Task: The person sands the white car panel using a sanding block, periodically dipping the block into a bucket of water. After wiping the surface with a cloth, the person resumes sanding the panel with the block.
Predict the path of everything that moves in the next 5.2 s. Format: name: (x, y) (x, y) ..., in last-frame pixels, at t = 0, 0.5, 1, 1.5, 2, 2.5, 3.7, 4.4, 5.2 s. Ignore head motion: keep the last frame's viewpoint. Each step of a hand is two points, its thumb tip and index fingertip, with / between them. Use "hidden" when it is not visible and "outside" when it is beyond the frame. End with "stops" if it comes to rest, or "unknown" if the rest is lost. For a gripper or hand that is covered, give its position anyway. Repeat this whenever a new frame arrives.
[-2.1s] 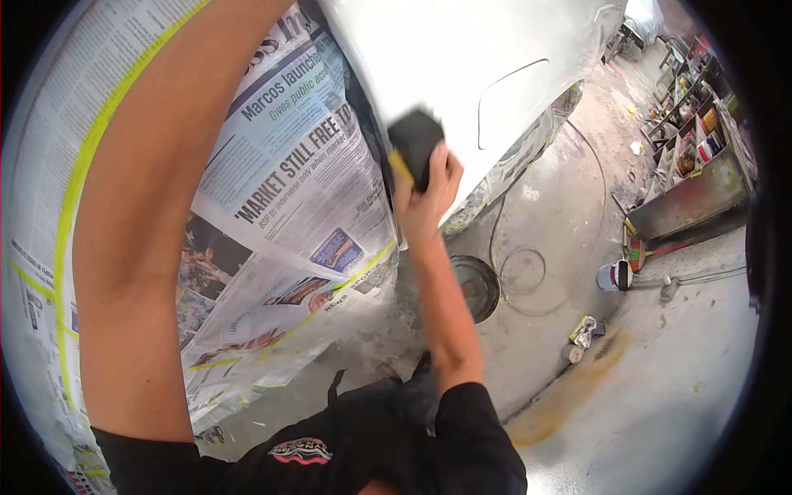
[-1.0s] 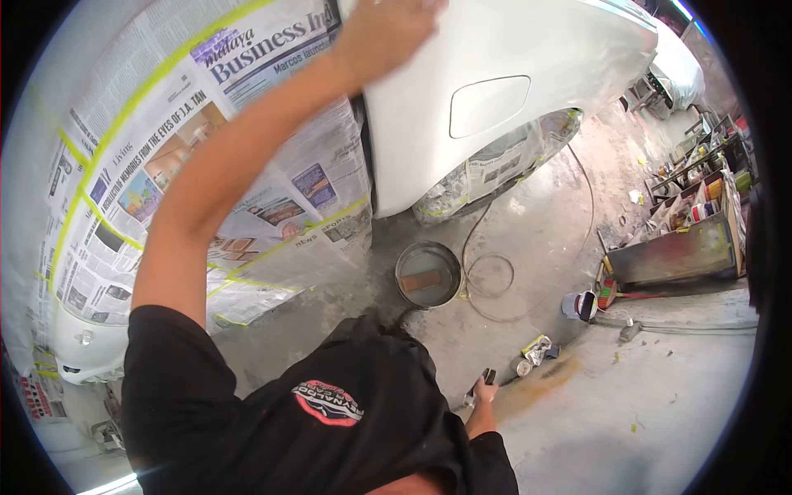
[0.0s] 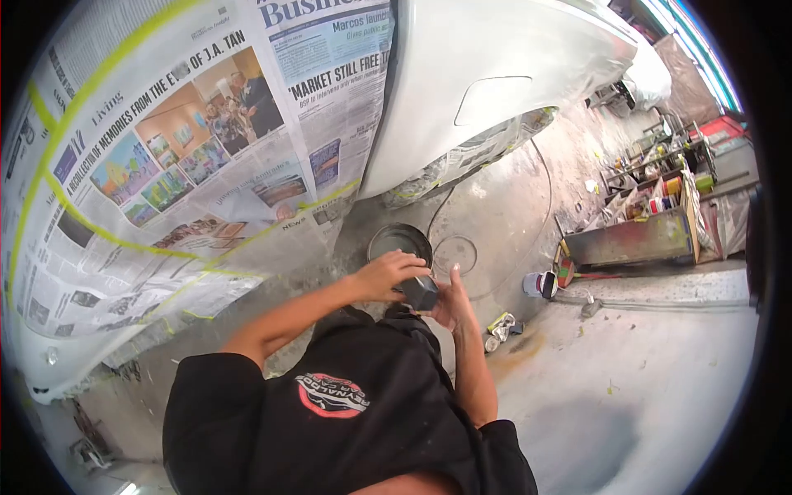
black sanding block with sandpaper: (417, 290) (448, 237) (464, 238) (403, 263) (382, 253) (398, 248) (406, 157) (432, 111) (423, 126)
left hand: (406, 298)/(429, 271) (438, 223)/(443, 232) (436, 351)/(435, 351) (401, 309)/(396, 308) (370, 253)/(364, 250) (369, 250)/(365, 245) (369, 235)/(366, 233) stops
right hand: (455, 264)/(417, 278) (451, 239)/(453, 229) (472, 226)/(456, 240) (401, 257)/(406, 252) (379, 258)/(380, 244) (396, 240)/(391, 242) (399, 156)/(414, 153) (420, 113)/(446, 105) (414, 121)/(437, 116)

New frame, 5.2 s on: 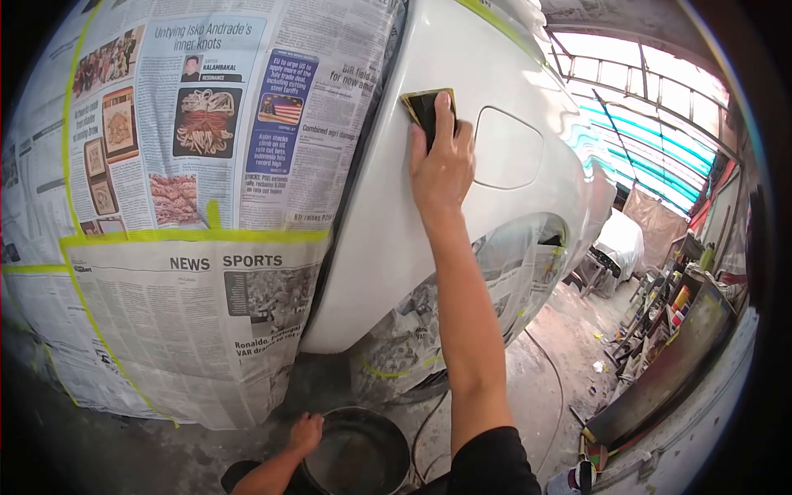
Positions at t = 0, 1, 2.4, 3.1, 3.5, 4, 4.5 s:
black sanding block with sandpaper: (432, 119) (426, 100) (455, 52) (459, 62) (440, 100) (438, 93) (427, 111)
right hand: (419, 118)/(449, 83) (410, 97)/(450, 70) (427, 75)/(468, 51) (434, 89)/(474, 59) (416, 131)/(456, 96) (418, 116)/(456, 84) (418, 119)/(447, 79)

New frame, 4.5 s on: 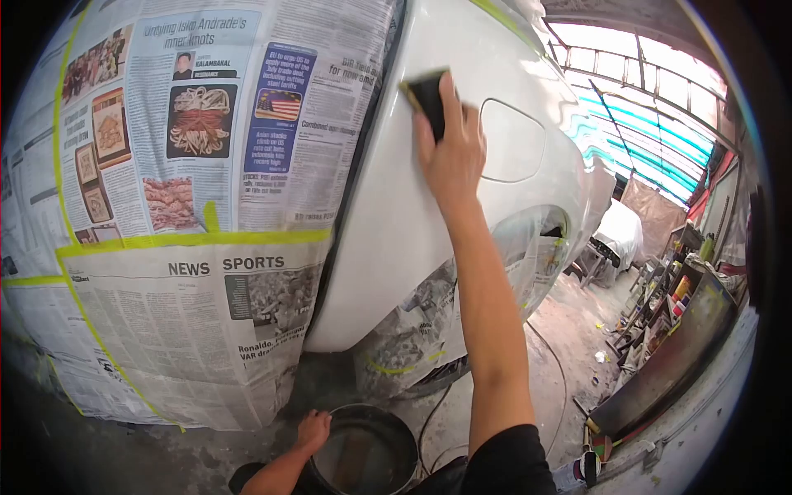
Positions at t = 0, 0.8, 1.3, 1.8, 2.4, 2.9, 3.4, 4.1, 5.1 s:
black sanding block with sandpaper: (431, 104) (439, 111) (434, 62) (426, 119) (445, 63) (418, 128) (422, 134) (450, 39) (422, 101)
right hand: (421, 113)/(451, 72) (427, 118)/(447, 76) (425, 91)/(446, 47) (421, 128)/(440, 83) (431, 85)/(460, 45) (411, 132)/(432, 88) (417, 143)/(434, 97) (431, 59)/(457, 28) (409, 106)/(460, 77)

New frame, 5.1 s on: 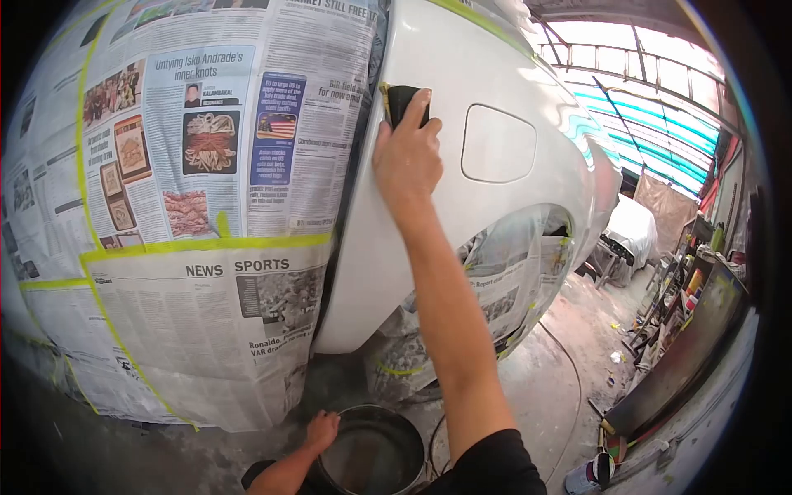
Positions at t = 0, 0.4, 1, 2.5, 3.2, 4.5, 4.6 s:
black sanding block with sandpaper: (406, 113) (412, 150) (413, 185) (397, 95) (422, 56) (461, 122) (454, 138)
left hand: (339, 419)/(335, 416) (344, 420)/(338, 406) (426, 201)/(407, 169) (406, 107)/(417, 73) (431, 80)/(441, 50) (456, 135)/(480, 112) (452, 142)/(477, 120)
right hand: (394, 118)/(439, 87) (392, 159)/(439, 126) (433, 181)/(427, 162) (393, 436)/(400, 409) stops

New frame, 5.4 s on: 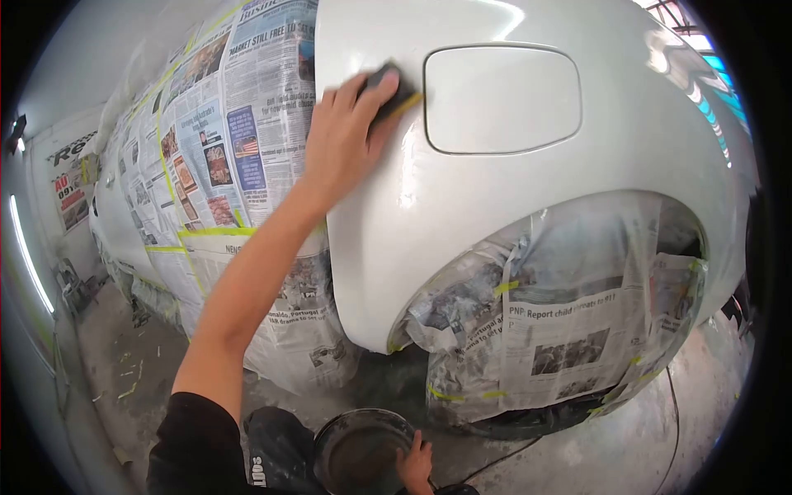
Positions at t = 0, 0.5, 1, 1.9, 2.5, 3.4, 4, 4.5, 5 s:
black sanding block with sandpaper: (377, 98) (359, 182) (382, 116) (334, 140) (379, 50) (390, 52) (354, 64) (373, 14) (386, 39)
left hand: (392, 99)/(390, 64) (369, 181)/(358, 148) (401, 150)/(403, 108) (350, 144)/(346, 111) (393, 64)/(403, 27) (406, 68)/(412, 32) (365, 62)/(358, 32) (382, 34)/outside (401, 59)/(404, 22)

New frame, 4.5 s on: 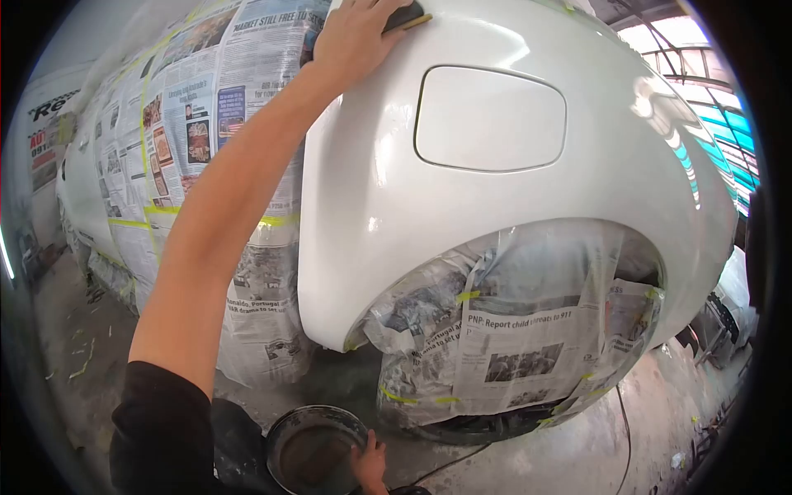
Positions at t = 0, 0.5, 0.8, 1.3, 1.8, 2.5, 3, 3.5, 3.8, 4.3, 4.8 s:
black sanding block with sandpaper: (390, 20) (397, 46) (392, 45) (344, 117) (323, 64) (329, 418) (362, 438) (329, 436) (334, 448) (341, 444) (379, 440)
blue wiping cloth: hidden hidden hidden hidden hidden hidden hidden hidden hidden (320, 478) (334, 116)
left hand: (393, 41)/(404, 7) (406, 68)/(419, 34) (403, 65)/(417, 33) (366, 118)/(374, 81) (339, 71)/(338, 35) (336, 425)/(329, 402) (329, 433)/(336, 434) (338, 482)/(338, 473) (338, 490)/(339, 485) (324, 458)/(330, 466) (341, 127)/(358, 111)
right hand: (352, 447)/(373, 430) (353, 447)/(374, 431) (353, 448)/(373, 431) (352, 448)/(372, 431) (353, 447)/(373, 430) (349, 445)/(367, 430) (353, 439)/(375, 430) (327, 446)/(340, 424) (323, 455)/(339, 440) (334, 437)/(354, 438) (382, 418)/(407, 425)

